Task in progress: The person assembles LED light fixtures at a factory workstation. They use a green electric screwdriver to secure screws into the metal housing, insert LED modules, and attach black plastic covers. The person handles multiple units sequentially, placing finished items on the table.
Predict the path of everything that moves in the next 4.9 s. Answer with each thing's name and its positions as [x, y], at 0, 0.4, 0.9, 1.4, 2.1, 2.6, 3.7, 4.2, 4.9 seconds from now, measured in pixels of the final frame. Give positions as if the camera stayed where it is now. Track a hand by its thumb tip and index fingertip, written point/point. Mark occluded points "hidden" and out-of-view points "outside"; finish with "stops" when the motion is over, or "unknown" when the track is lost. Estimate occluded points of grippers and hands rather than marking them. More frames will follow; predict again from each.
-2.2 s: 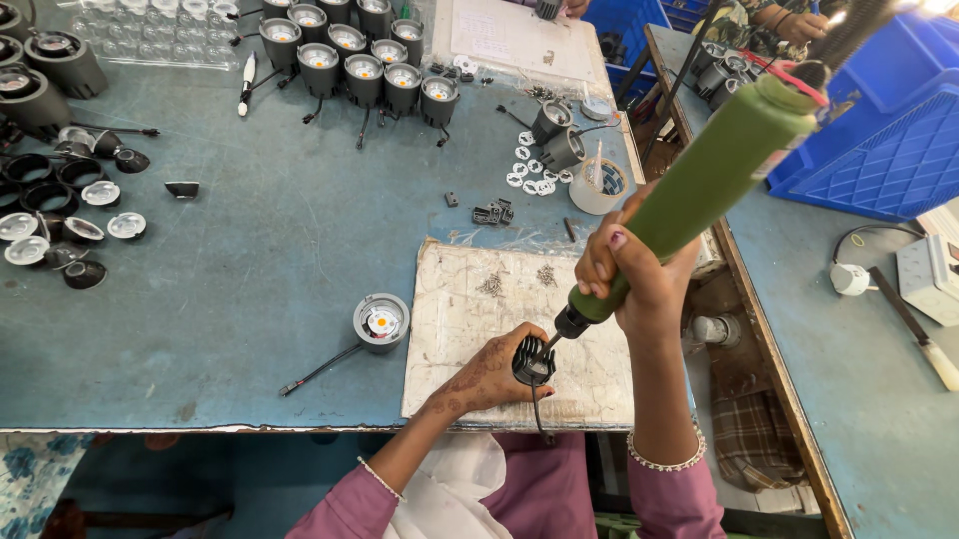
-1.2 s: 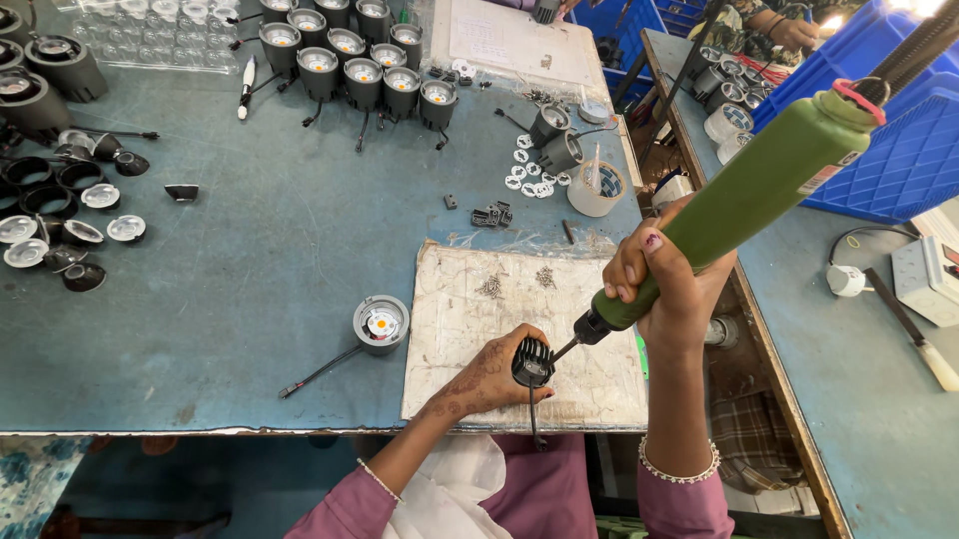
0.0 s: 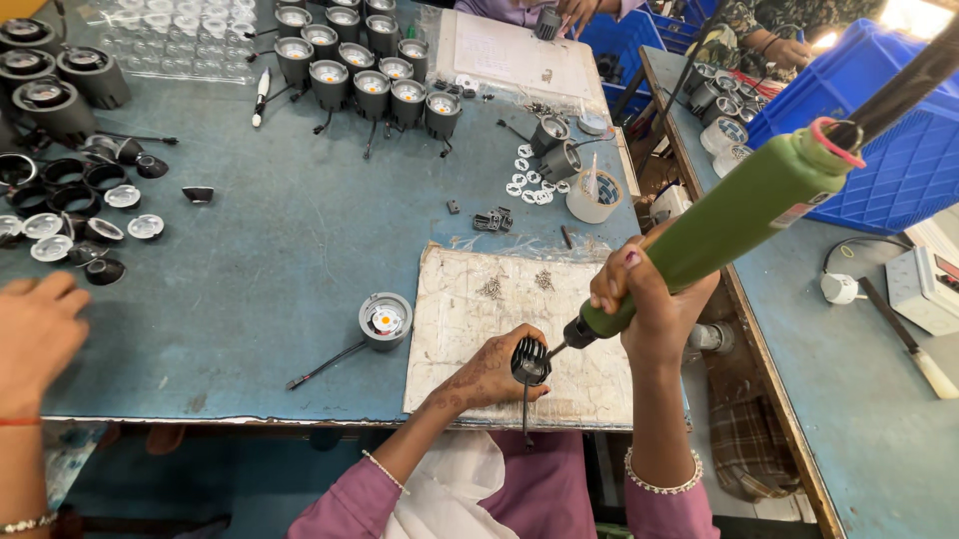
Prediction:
green electric screwdriver: [715, 228] [695, 216] [647, 191] [666, 198] [860, 242] [941, 193] stops
grey finned light housing with cable: [530, 362] [531, 362] [530, 361] [531, 361] [265, 292] [253, 258] stops
grey finned light housing with cable: [560, 162] [560, 162] [560, 162] [560, 162] [560, 162] [560, 162] [578, 149] [586, 241] [516, 386]
left hand: [545, 394]/[542, 350] [544, 395]/[540, 350] [545, 392]/[541, 348] [545, 392]/[539, 349] [311, 288]/[270, 240] [305, 267]/[269, 226] [594, 157]/[593, 125] [582, 271]/[575, 235] [532, 421]/[494, 346]
right hand: [634, 250]/[643, 255] [630, 237]/[633, 250] [582, 225]/[629, 210] [597, 221]/[637, 211] [697, 308]/[753, 302] [570, 350]/[595, 330] [585, 339]/[592, 333] [617, 309]/[624, 285] [560, 422]/[556, 359]

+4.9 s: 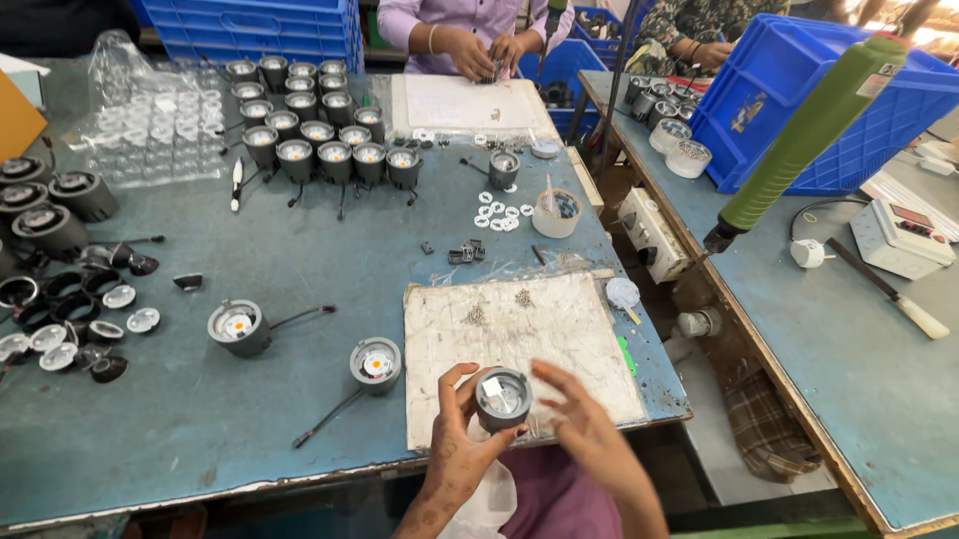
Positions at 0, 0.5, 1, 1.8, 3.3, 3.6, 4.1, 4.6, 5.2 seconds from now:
grey finned light housing with cable: [502, 400] [511, 426] [508, 411] [503, 393] [497, 382] stops
left hand: [523, 430]/[476, 366] [533, 457]/[489, 386] [533, 433]/[509, 380] [536, 398]/[488, 368] unknown
right hand: [547, 425]/[534, 367] [512, 425]/[514, 399] [526, 408]/[520, 392] [527, 384]/[521, 370] [508, 367]/[508, 357] [512, 370]/[519, 342] [508, 372]/[518, 340] [520, 363]/[512, 358] [499, 229]/[502, 214]

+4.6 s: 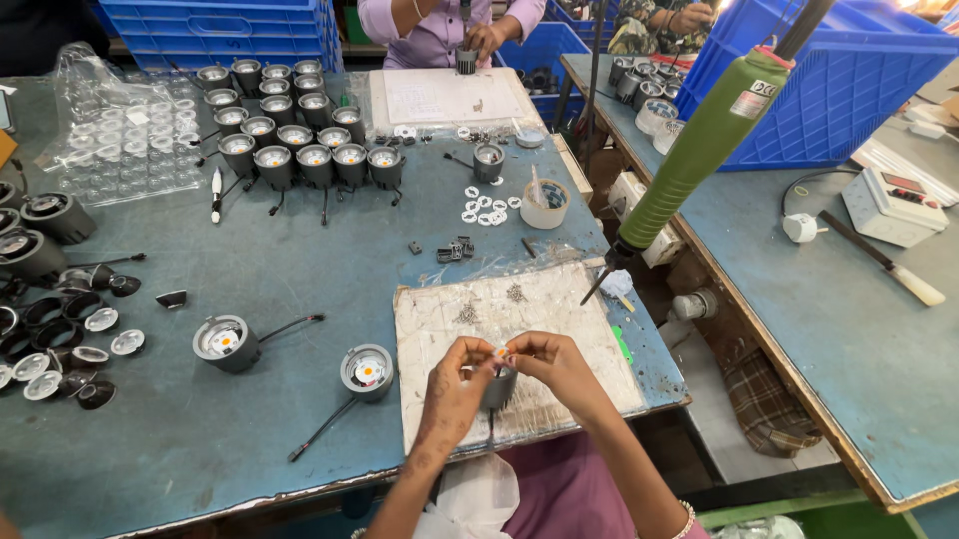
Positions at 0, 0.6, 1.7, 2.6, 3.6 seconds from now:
white plastic LED holder ring: hidden [502, 228] [496, 381] [490, 380] [488, 369]
left hand: [488, 364]/[490, 355] [488, 371]/[494, 367] [483, 384]/[491, 380] [482, 381]/[483, 382] [481, 372]/[477, 366]
right hand: [513, 361]/[505, 357] [485, 226]/[487, 210] [490, 394]/[506, 375] [500, 393]/[498, 379] [501, 383]/[494, 368]

